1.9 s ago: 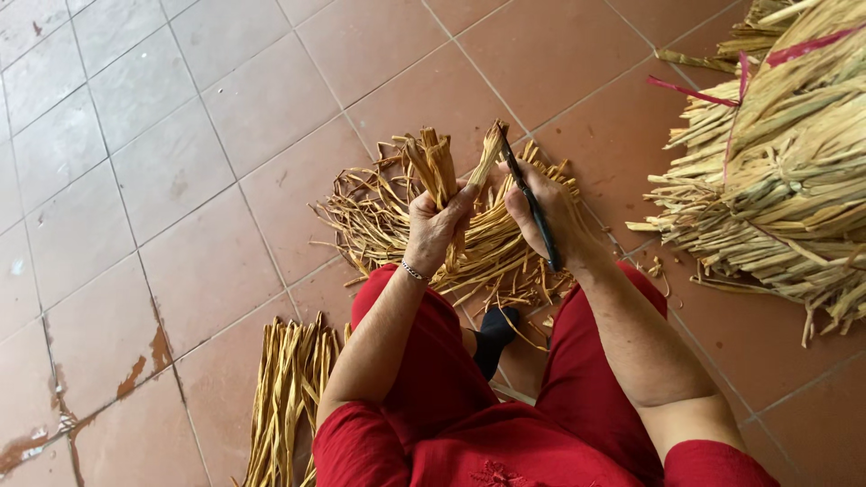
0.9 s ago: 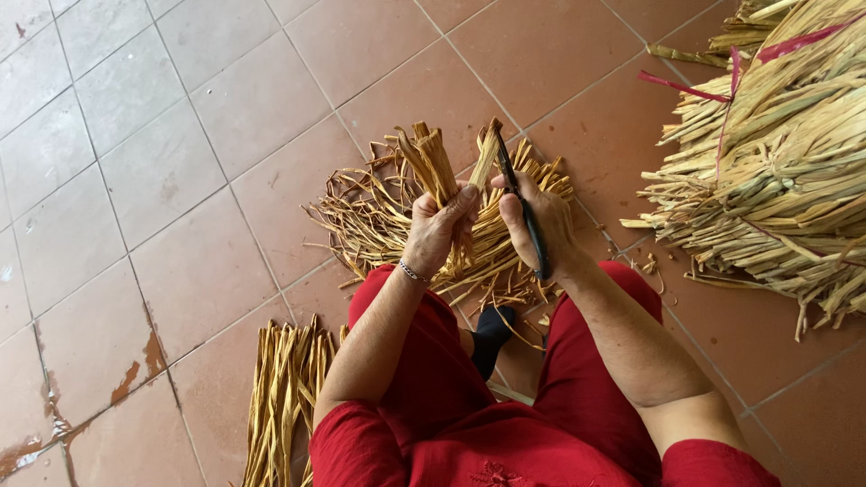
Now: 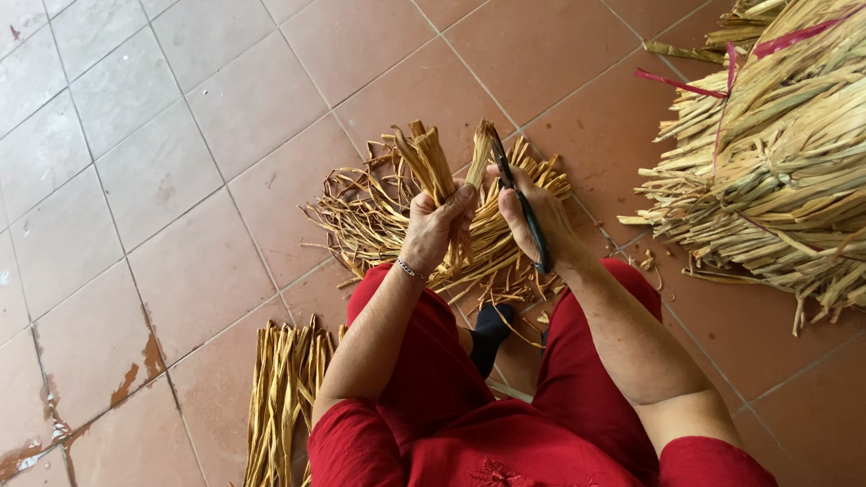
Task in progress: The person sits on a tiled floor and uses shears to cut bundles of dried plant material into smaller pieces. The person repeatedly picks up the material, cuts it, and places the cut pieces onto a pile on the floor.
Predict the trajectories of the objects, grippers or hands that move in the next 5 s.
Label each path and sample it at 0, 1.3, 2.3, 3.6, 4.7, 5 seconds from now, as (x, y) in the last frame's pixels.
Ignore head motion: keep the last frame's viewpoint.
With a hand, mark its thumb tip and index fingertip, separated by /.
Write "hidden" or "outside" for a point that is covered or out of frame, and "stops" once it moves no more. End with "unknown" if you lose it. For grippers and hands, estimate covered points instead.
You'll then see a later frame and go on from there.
black-handled shears: (518, 198) (524, 192) (549, 189) (520, 209) (547, 188) (528, 208)
left hand: (463, 189)/(471, 191) (472, 193)/(477, 200) (450, 170)/(462, 183) (470, 186)/(474, 180) (453, 181)/(460, 180) (463, 187)/(464, 180)
right hand: (507, 190)/(498, 166) (519, 183)/(503, 178) (550, 185)/(528, 152) (509, 205)/(495, 179) (568, 176)/(515, 165) (513, 216)/(503, 181)

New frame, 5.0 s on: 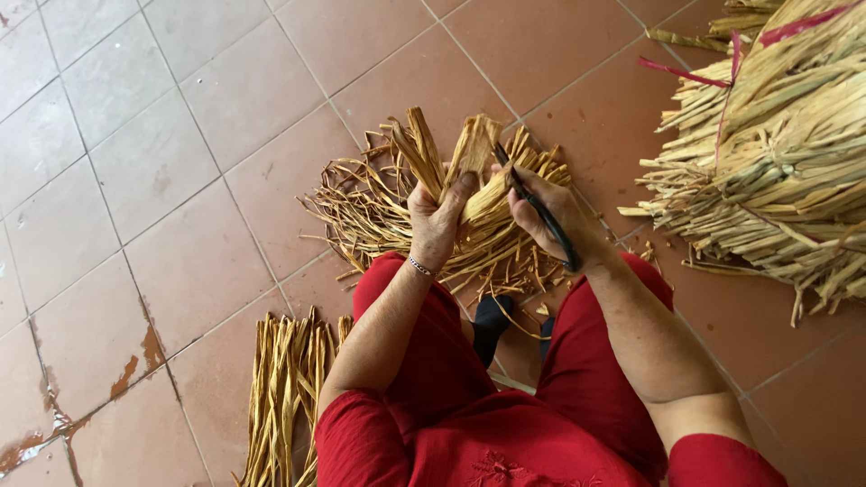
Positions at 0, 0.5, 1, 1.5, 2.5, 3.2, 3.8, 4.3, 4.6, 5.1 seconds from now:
black-handled shears: (532, 202) (528, 204) (529, 203) (526, 200) (531, 200) (532, 203) (532, 206) (537, 201) (595, 159) (556, 203)
handful of dried plant stalks: (457, 173) (460, 174) (461, 175) (462, 174) (467, 175) (463, 176) (470, 180) (474, 183) (473, 184) (477, 175)
left hand: (465, 180)/(466, 173) (471, 183)/(472, 175) (474, 184)/(475, 172) (476, 185)/(477, 174) (477, 189)/(478, 180) (472, 188)/(473, 179) (482, 193)/(483, 181) (485, 196)/(488, 187) (482, 199)/(482, 191) (475, 183)/(474, 162)
right hand: (516, 211)/(505, 174) (516, 205)/(503, 173) (512, 206)/(508, 170) (515, 200)/(508, 173) (523, 203)/(507, 176) (523, 205)/(505, 180) (517, 207)/(511, 171) (527, 198)/(514, 178) (614, 147)/(563, 140) (552, 207)/(520, 185)

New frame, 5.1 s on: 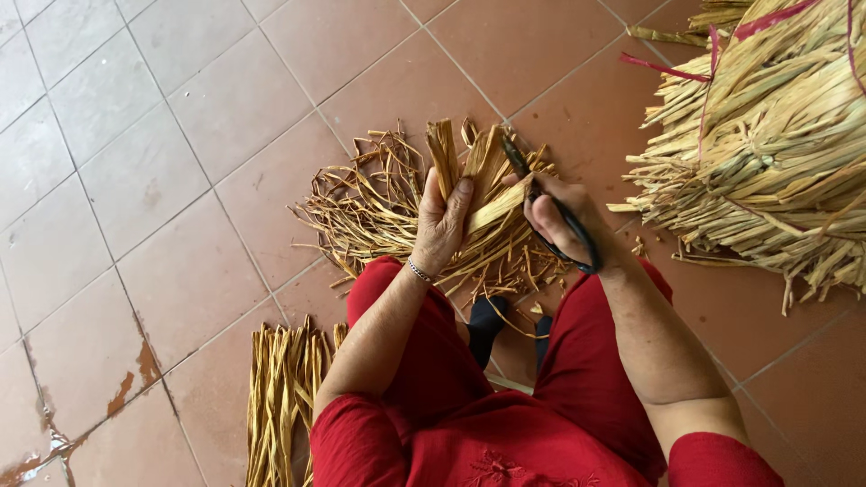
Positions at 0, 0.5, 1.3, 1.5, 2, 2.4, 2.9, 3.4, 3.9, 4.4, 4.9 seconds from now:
black-handled shears: (544, 200) (534, 207) (528, 210) (528, 208) (602, 192) (609, 211) (596, 248) (587, 264) (609, 250) (602, 278) (596, 282)
handful of dried plant stalks: (467, 176) (472, 183) (479, 186) (477, 185) (482, 182) (507, 172) (523, 197) (523, 211) (529, 226) (537, 243) (542, 249)
left hand: (465, 184)/(463, 163) (474, 185)/(474, 174) (480, 189)/(485, 181) (477, 190)/(483, 181) (490, 206)/(476, 162) (524, 197)/(527, 179) (530, 217)/(532, 222) (534, 232)/(536, 231) (528, 236)/(536, 224) (532, 246)/(543, 246) (540, 253)/(550, 247)
right hand: (540, 203)/(509, 184) (520, 211)/(517, 187) (517, 214)/(512, 191) (542, 197)/(518, 189) (573, 194)/(578, 162) (593, 212)/(595, 178) (586, 256)/(583, 209) (577, 260)/(570, 230) (602, 253)/(588, 224) (584, 278)/(577, 225) (577, 281)/(581, 232)

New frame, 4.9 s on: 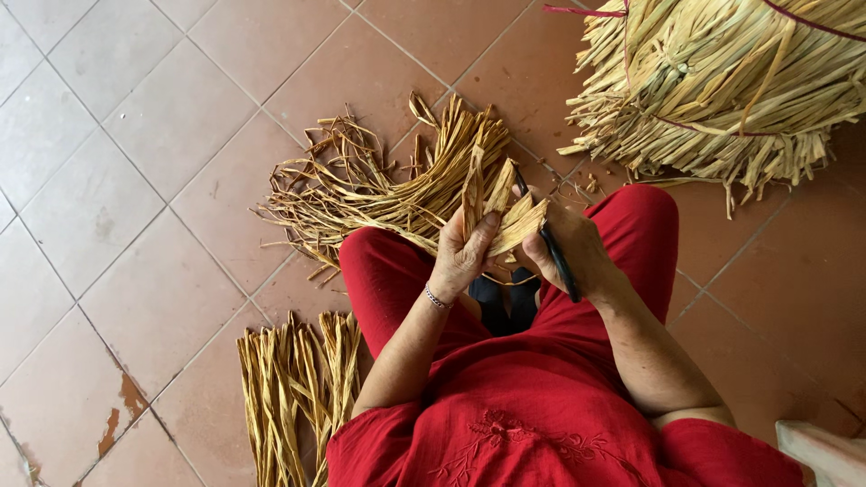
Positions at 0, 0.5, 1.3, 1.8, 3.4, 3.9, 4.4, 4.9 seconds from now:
black-handled shears: (545, 233) (546, 244) (558, 222) (564, 240) (462, 186) (440, 210) (424, 222) (509, 167)
handful of dried plant stalks: (492, 212) (498, 220) (502, 225) (500, 220) (317, 163) (337, 310) (364, 275) (403, 241)
left hand: (491, 217)/(500, 209) (495, 224)/(511, 212) (493, 226)/(502, 245) (488, 224)/(499, 235) outside (211, 383)/(236, 368) (351, 291)/(294, 256) (424, 249)/(415, 223)
right hand: (525, 234)/(523, 187) (553, 235)/(518, 227) (552, 221)/(543, 197) (548, 253)/(521, 192) (444, 218)/(434, 188) (424, 232)/(417, 203) (409, 245)/(399, 212) (497, 153)/(490, 139)

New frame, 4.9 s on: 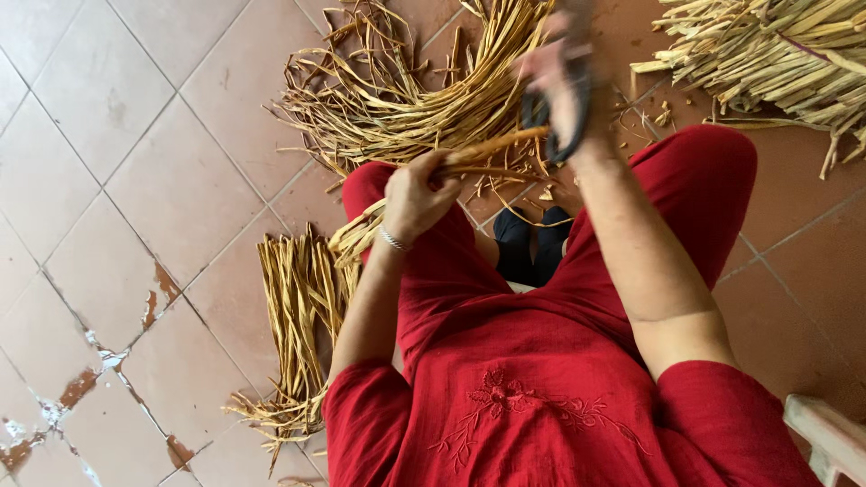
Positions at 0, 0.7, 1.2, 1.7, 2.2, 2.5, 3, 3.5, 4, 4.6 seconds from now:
black-handled shears: (566, 84) (516, 224) (526, 183) (516, 190) (534, 170) (537, 153) (571, 152) (522, 225) (500, 200) (511, 194)
handful of dried plant stalks: (426, 169) (379, 133) (397, 154) (400, 165) (403, 159) (412, 162) (396, 159) (355, 159) (376, 158) (378, 145)
left hand: (450, 179)/(441, 147) (367, 130)/(393, 142) (378, 155)/(402, 161) (386, 158)/(404, 175) (389, 155)/(410, 165) (399, 158)/(419, 168) (380, 155)/(401, 164) (330, 161)/(343, 184) (355, 161)/(373, 180) (356, 140)/(374, 162)
right hand: (554, 64)/(546, 41) (521, 199)/(483, 193) (520, 174)/(496, 154) (496, 199)/(484, 157) (512, 175)/(513, 124) (501, 176)/(525, 86) (580, 138)/(541, 121) (535, 210)/(487, 191) (490, 204)/(477, 161) (512, 199)/(484, 153)

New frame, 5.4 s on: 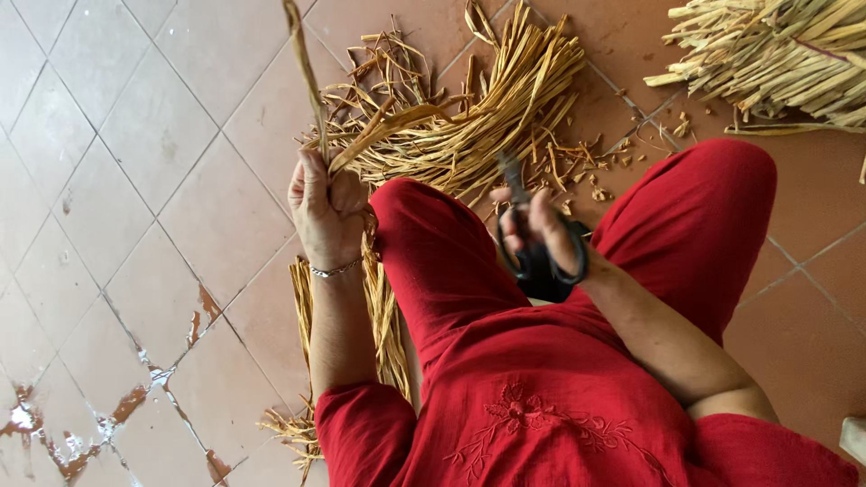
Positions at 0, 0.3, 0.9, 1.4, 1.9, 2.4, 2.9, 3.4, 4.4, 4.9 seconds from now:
black-handled shears: (529, 223) (493, 202) (500, 202) (493, 181) (496, 172) (499, 173) (565, 136) (638, 137) (633, 136) (597, 111)
handful of dried plant stalks: (332, 156) (341, 161) (337, 163) (344, 171) (332, 168) (336, 165) (258, 188) (243, 306) (346, 332) hidden
left hand: (301, 157)/(337, 160) (311, 165)/(344, 170) (307, 167)/(341, 168) (310, 173)/(335, 190) (300, 169)/(325, 182) (300, 166)/(322, 186) (259, 195)/(245, 176) (190, 336)/(204, 323) (317, 406)/(325, 399) (293, 209)/(286, 199)
right hand: (549, 190)/(494, 192) (519, 172)/(458, 187) (513, 179)/(474, 181) (506, 150)/(460, 164) (501, 151)/(468, 163) (503, 156)/(467, 158) (593, 101)/(539, 125) (636, 100)/(613, 109) (607, 114)/(613, 113) (572, 124)/(587, 88)

